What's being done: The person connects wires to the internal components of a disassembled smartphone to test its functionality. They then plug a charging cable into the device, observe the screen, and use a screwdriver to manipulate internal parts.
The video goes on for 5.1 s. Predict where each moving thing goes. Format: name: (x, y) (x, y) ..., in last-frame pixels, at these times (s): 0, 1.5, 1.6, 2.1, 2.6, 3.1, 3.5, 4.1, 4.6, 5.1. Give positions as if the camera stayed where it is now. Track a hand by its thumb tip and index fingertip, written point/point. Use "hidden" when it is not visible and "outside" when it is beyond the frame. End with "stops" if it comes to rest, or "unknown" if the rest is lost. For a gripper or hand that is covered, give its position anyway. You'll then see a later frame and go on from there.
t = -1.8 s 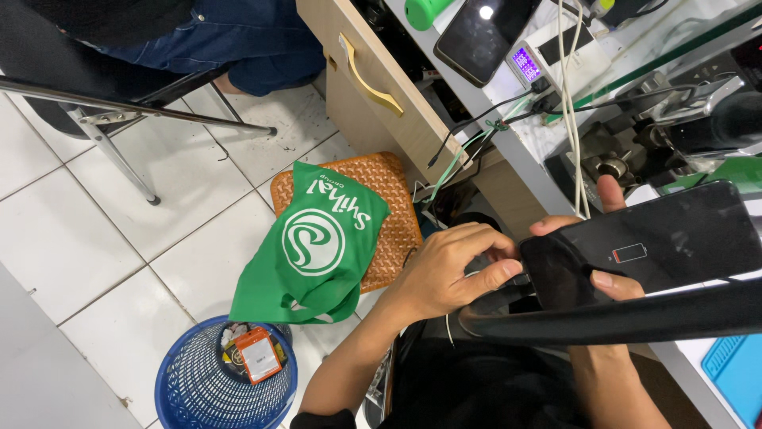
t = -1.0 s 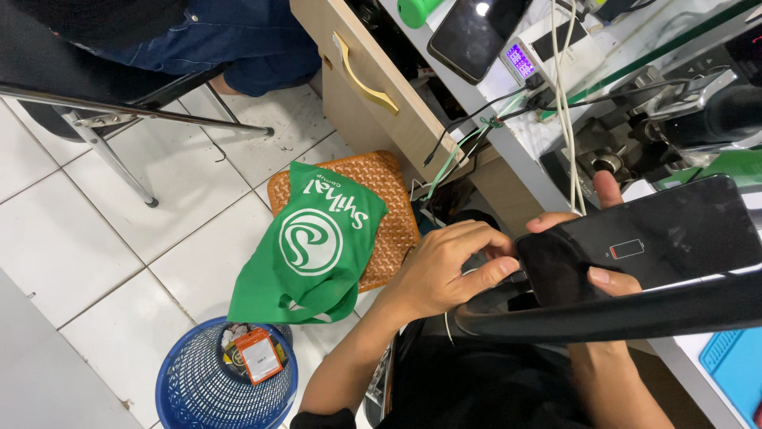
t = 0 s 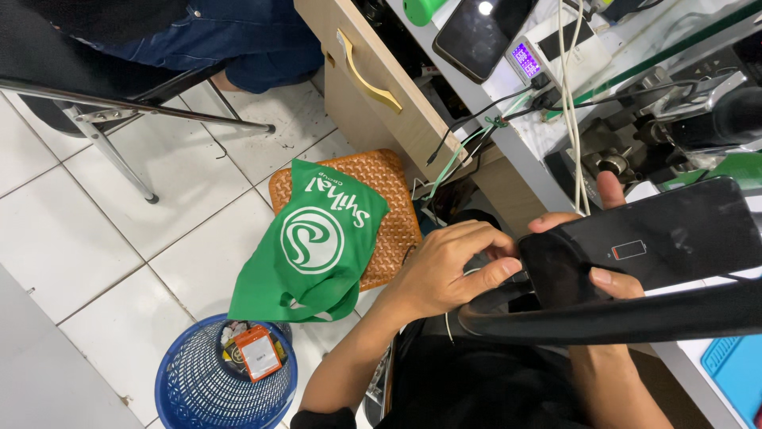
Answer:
black smartphone with back cover removed: (642, 243) (641, 243) (642, 243) (641, 242) (641, 242) (640, 242) (641, 242) (646, 245) (641, 242) (627, 237)

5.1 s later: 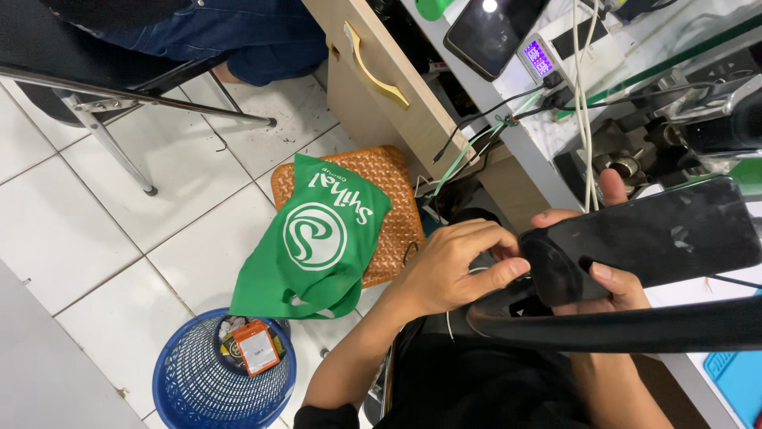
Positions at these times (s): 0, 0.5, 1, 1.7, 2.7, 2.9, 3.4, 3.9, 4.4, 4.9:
black smartphone with back cover removed: (641, 241) (647, 244) (654, 249) (643, 245) (666, 250) (665, 249) (667, 252) (669, 247) (663, 236) (646, 217)
left hand: (526, 272)/(514, 270) (532, 274)/(519, 270) (537, 276)/(522, 272) (528, 275)/(515, 270) (540, 281)/(532, 273) (537, 283)/(533, 278) (537, 280)/(534, 281) (544, 277)/(551, 247) (558, 298)/(553, 259) (535, 267)/(534, 247)
right hand: (601, 270)/(609, 181) (609, 273)/(616, 184) (609, 276)/(620, 184) (605, 272)/(615, 183) (614, 280)/(646, 188) (596, 280)/(644, 184) (614, 279)/(648, 190) (658, 267)/(631, 207) (658, 259)/(618, 206) (644, 254)/(607, 218)

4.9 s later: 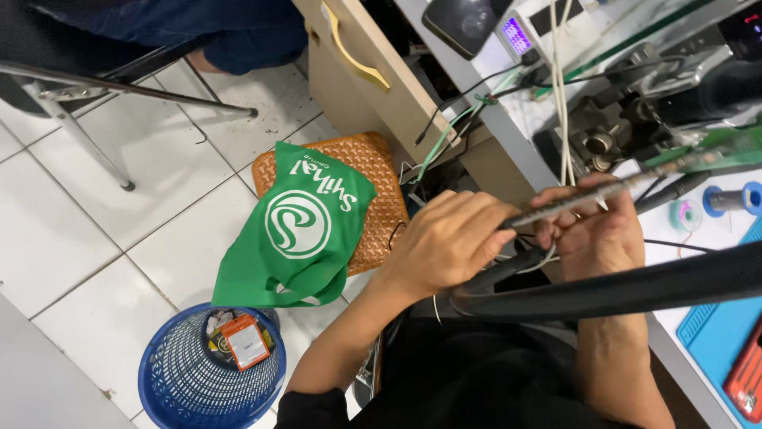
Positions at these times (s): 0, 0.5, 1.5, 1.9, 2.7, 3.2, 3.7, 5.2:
black smartphone with back cover removed: (619, 187) (600, 174) (603, 177) (598, 177) (589, 178) (596, 179) (592, 179) (576, 179)
left hand: (513, 240)/(512, 222) (526, 237)/(497, 243) (525, 240)/(500, 248) (529, 240)/(504, 248) (535, 246)/(512, 251) (525, 246)/(504, 251) (521, 243)/(506, 247) (509, 240)/(478, 249)
right hand: (617, 224)/(583, 192) (574, 218)/(585, 202) (569, 221)/(591, 194) (561, 222)/(586, 193) (555, 230)/(578, 203) (563, 223)/(591, 193) (554, 227)/(576, 202) (560, 219)/(573, 201)

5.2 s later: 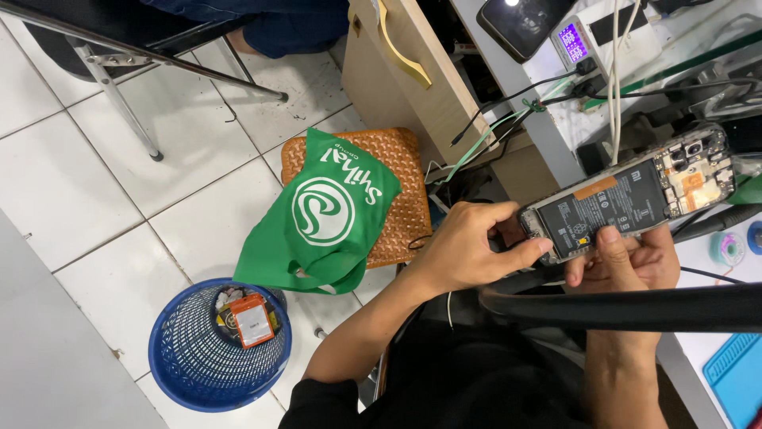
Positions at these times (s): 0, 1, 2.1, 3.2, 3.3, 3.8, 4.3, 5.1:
black smartphone with back cover removed: (626, 195) (629, 198) (630, 198) (629, 197) (629, 197) (630, 197) (595, 209) (597, 221)
left hand: (548, 251)/(512, 257) (545, 250)/(521, 256) (547, 251)/(520, 259) (544, 250)/(524, 253) (546, 251)/(522, 254) (550, 253)/(524, 258) (568, 237)/(557, 232) (572, 246)/(540, 246)
right hand: (602, 236)/(617, 218) (605, 239)/(619, 230) (607, 239)/(620, 232) (606, 239)/(619, 228) (606, 238)/(620, 227) (606, 238)/(622, 222) (575, 244)/(589, 229) (660, 214)/(674, 241)

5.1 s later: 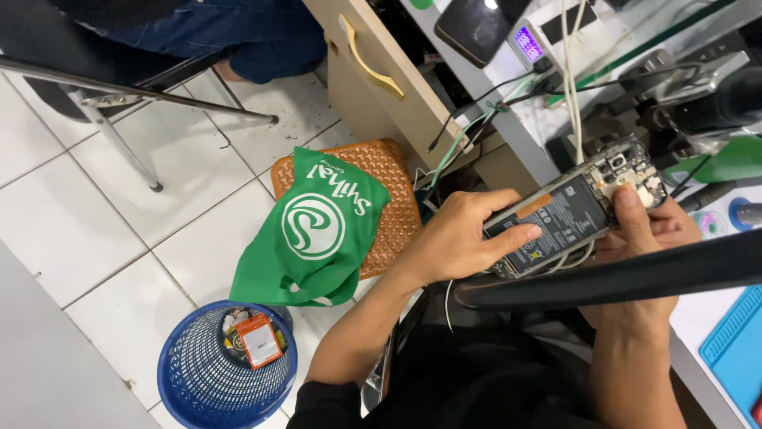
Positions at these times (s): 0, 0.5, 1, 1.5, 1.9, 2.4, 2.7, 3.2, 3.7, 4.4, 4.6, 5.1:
black smartphone with back cover removed: (568, 211) (565, 211) (565, 210) (567, 211) (570, 212) (571, 212) (568, 211) (568, 211) (569, 204) (589, 206) (591, 204) (579, 211)
black charging cable: hidden hidden hidden hidden hidden hidden hidden hidden hidden (732, 258) (728, 257) outside
left hand: (539, 236)/(513, 240) (534, 236)/(494, 241) (534, 235)/(509, 241) (538, 234)/(525, 233) (541, 233)/(532, 232) (541, 234)/(534, 230) (539, 235)/(526, 231) (536, 237)/(516, 235) (537, 228)/(499, 234) (561, 238)/(543, 239) (563, 237)/(543, 242) (553, 242)/(533, 233)
right hand: (631, 198)/(647, 223) (635, 197)/(630, 224) (623, 209)/(630, 204) (614, 202)/(628, 201) (609, 204)/(621, 200) (612, 201)/(623, 203) (625, 204)/(639, 190) (612, 203)/(626, 197) (653, 203)/(661, 180) (603, 226)/(617, 250) (603, 224)/(616, 256) (602, 220)/(613, 217)

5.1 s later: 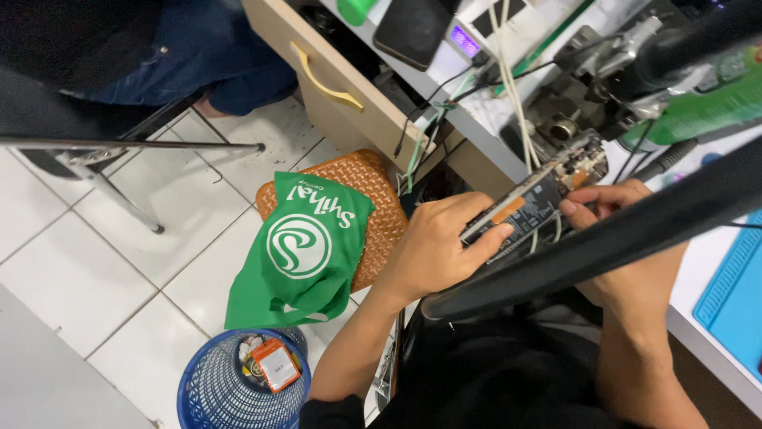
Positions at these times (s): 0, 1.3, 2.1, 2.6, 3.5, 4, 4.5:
black smartphone with back cover removed: (530, 200) (514, 198) (636, 197) (661, 218) (657, 236) (709, 265) (737, 281)
black charging cable: (738, 225) (630, 164) (511, 226) (540, 258) (528, 257) (474, 231) (438, 229)
left hand: (509, 234)/(491, 227) (495, 224)/(476, 224) (522, 242)/(514, 223) (554, 271)/(557, 263) (550, 265)/(542, 273) (493, 228)/(488, 242) (449, 225)/(444, 238)
right hand: (564, 205)/(574, 201) (580, 201)/(619, 188) (620, 224)/(615, 222) (647, 242)/(638, 238) (670, 274)/(652, 251) (708, 315)/(688, 286) (731, 334)/(718, 303)

